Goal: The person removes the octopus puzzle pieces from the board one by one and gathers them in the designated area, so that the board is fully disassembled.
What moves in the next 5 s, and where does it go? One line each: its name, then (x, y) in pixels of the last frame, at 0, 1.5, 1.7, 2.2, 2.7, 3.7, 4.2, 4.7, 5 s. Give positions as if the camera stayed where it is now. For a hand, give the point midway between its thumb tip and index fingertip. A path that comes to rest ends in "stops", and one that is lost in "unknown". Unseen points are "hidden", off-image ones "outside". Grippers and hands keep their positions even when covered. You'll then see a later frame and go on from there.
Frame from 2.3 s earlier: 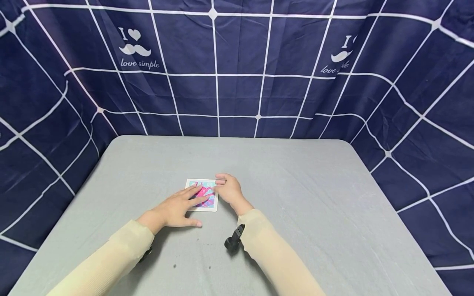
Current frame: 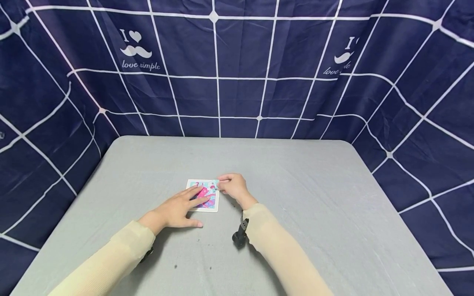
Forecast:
light blue corner puzzle piece: (214, 185) (251, 180) (255, 182) (261, 185) (263, 188) stops
right hand: (223, 183) (262, 178) (265, 180) (271, 184) (274, 185) (276, 181) (273, 175) (262, 175) (252, 177)

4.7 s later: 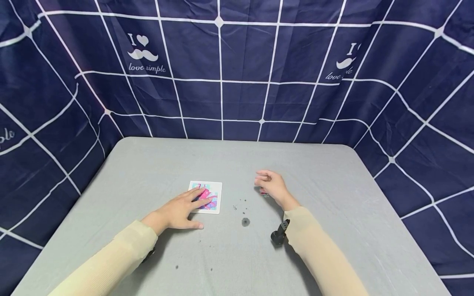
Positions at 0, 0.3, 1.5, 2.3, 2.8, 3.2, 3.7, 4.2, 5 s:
right hand: (263, 178) (253, 179) (227, 183) (220, 186) stops

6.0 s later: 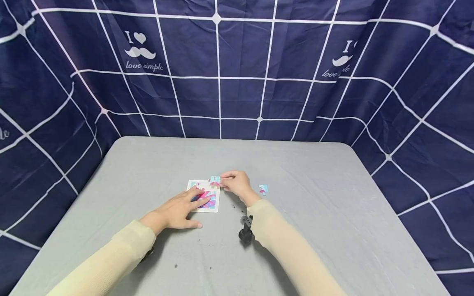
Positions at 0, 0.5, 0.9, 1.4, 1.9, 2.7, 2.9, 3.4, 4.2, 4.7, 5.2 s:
blue and pink edge puzzle piece: (215, 181) (229, 182) (237, 184) (244, 186) (245, 188) stops
right hand: (227, 180) (241, 181) (249, 183) (256, 185) (257, 188) (258, 184) (254, 184) (243, 186) (221, 187) (212, 183) (208, 182)

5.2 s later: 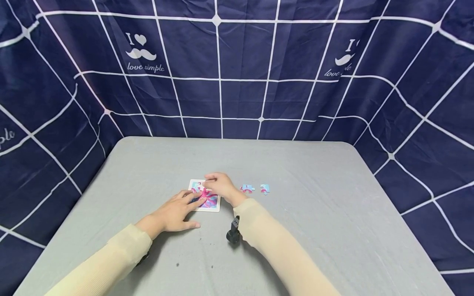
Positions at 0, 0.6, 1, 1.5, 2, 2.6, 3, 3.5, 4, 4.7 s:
blue corner puzzle piece with pink tentacle: (196, 186) (196, 186) (196, 186) (196, 186) (196, 186) (196, 186) (195, 186) (196, 185) (204, 183) (223, 183)
right hand: (209, 182) (207, 183) (205, 183) (206, 183) (207, 182) (204, 183) (203, 184) (205, 184) (214, 181) (232, 180)

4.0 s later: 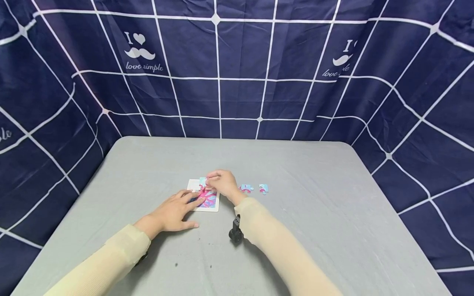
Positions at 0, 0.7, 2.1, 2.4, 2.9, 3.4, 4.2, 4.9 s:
blue corner puzzle piece with pink tentacle: (203, 183) (222, 182) (226, 187) (226, 186) (226, 186) hidden hidden hidden
right hand: (213, 181) (231, 180) (237, 184) (239, 182) (235, 180) (225, 185) (218, 190) (217, 188)

